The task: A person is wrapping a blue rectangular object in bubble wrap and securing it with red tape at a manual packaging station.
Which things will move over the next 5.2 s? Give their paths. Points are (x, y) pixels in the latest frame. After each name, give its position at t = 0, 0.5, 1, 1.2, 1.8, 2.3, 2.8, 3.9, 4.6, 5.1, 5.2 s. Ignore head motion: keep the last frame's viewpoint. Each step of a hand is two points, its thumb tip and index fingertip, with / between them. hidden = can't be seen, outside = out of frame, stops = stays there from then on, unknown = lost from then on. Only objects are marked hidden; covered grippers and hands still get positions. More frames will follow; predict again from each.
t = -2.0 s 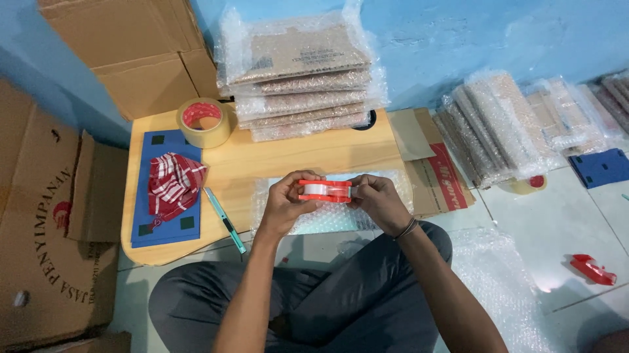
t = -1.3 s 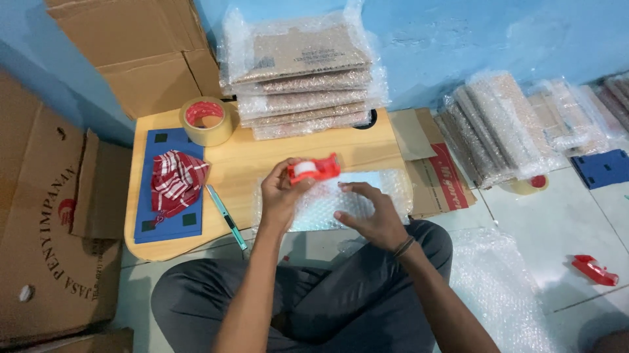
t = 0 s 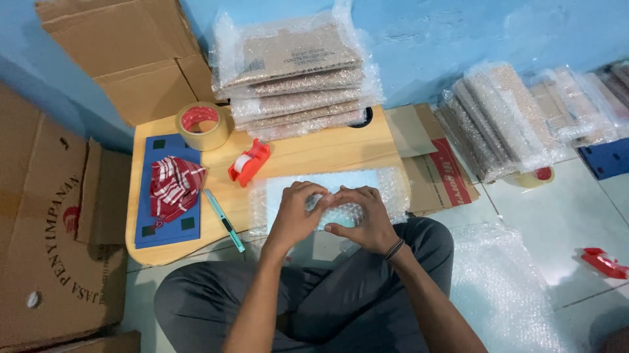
left hand: (330, 198)/(331, 196) (309, 184)/(315, 188) (274, 179)/(282, 183) (273, 179)/(279, 183) (300, 191)/(302, 190) (323, 207)/(325, 212) (325, 212)/(329, 216) (310, 205)/(308, 199) (321, 229)/(321, 226) (312, 227)/(320, 223) (313, 227)/(320, 223)
right hand: (327, 227)/(331, 205) (331, 217)/(355, 167) (306, 186)/(309, 168) (308, 198)/(311, 174) (335, 202)/(338, 176) (333, 222)/(329, 205) (336, 224)/(331, 220) (328, 229)/(331, 230) (329, 233)/(330, 234) (324, 236)/(326, 234) (319, 238)/(324, 232)

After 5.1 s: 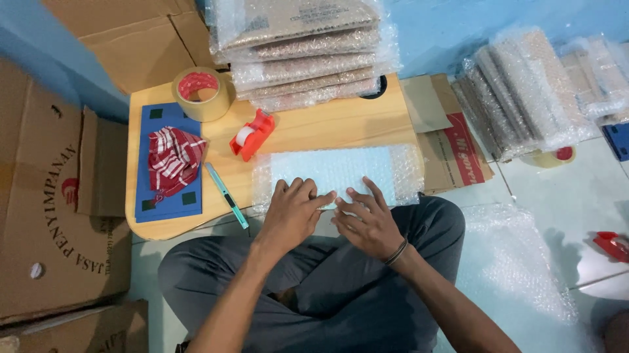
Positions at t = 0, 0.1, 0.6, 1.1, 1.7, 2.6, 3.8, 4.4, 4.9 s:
bubble-wrapped blue rectangular panel: (338, 177) (338, 177) (338, 177) (338, 179) (337, 178) (336, 178) (358, 183) (343, 185) (329, 204)
left hand: (320, 206)/(329, 203) (321, 206)/(329, 202) (319, 206)/(330, 201) (318, 208)/(332, 196) (320, 207)/(327, 198) (309, 213)/(311, 185) (334, 245)/(326, 193) (336, 238)/(318, 205) (315, 166)/(309, 162)
right hand: (333, 216)/(335, 213) (327, 217)/(333, 212) (333, 204)/(336, 205) (332, 208)/(332, 201) (331, 211)/(331, 198) (409, 198)/(437, 199) (411, 159)/(405, 159) (367, 134)/(363, 129) (326, 157)/(331, 149)

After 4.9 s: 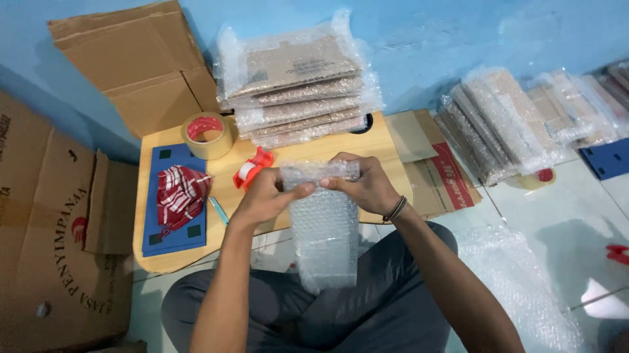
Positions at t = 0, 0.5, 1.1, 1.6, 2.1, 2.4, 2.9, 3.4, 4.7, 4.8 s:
red tape dispenser: (254, 169) (254, 169) (254, 169) (254, 169) (254, 169) (254, 169) (254, 169) (298, 149) (331, 166) (331, 167)
bubble-wrapped blue rectangular panel: (324, 227) (332, 236) (335, 240) (336, 245) (335, 244) (336, 244) (338, 243) (341, 245) (332, 245) (332, 245)
left hand: (310, 193)/(305, 190) (315, 192)/(316, 177) (315, 191)/(318, 175) (315, 188)/(316, 180) (318, 198)/(308, 182) (315, 202)/(309, 182) (260, 173)/(233, 151) (307, 168)/(290, 148) (331, 181)/(325, 160) (331, 182)/(325, 160)
right hand: (320, 185)/(324, 178) (336, 181)/(330, 172) (334, 178)/(329, 165) (327, 191)/(325, 183) (324, 190)/(319, 174) (320, 198)/(320, 180) (315, 194)/(320, 179) (319, 195)/(321, 182) (343, 161)/(348, 159) (344, 161)/(348, 161)

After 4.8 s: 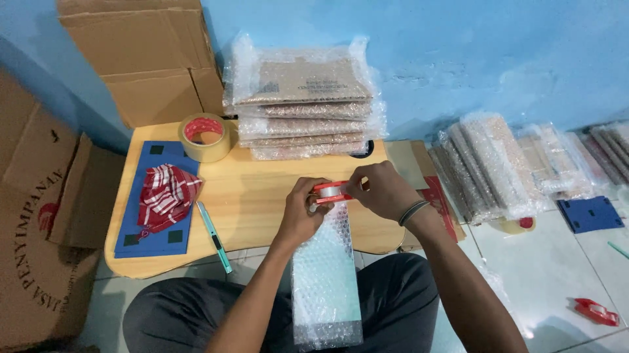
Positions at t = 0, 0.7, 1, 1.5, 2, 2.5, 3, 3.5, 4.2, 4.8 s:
red tape dispenser: (335, 192) (343, 195) (342, 195) (343, 196) (340, 197) (333, 186) (300, 165) (261, 180) stops
left hand: (333, 207)/(329, 184) (334, 209)/(334, 186) (332, 209)/(333, 186) (333, 210)/(334, 187) (334, 211)/(333, 188) (332, 203)/(325, 180) (299, 182)/(291, 164) (284, 194)/(258, 164) (341, 191)/(342, 192) (324, 202)/(327, 200)
right hand: (351, 189)/(354, 189) (373, 190)/(372, 201) (374, 192)/(372, 199) (370, 195)/(375, 203) (374, 188)/(383, 199) (334, 219)/(348, 199) (324, 220)/(334, 202) (327, 223)/(337, 204) (331, 223)/(352, 194) (331, 218)/(330, 209)

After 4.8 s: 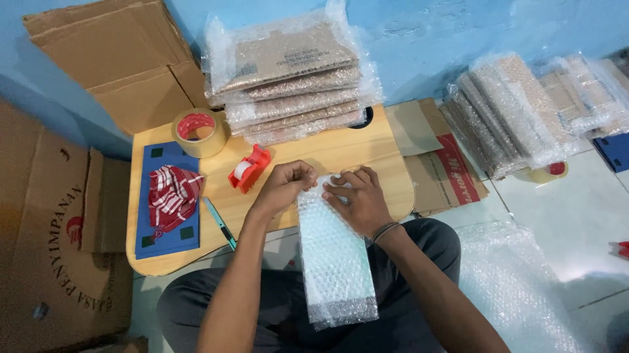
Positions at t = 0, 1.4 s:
right hand: (323, 197)/(322, 188) (321, 193)/(324, 202)

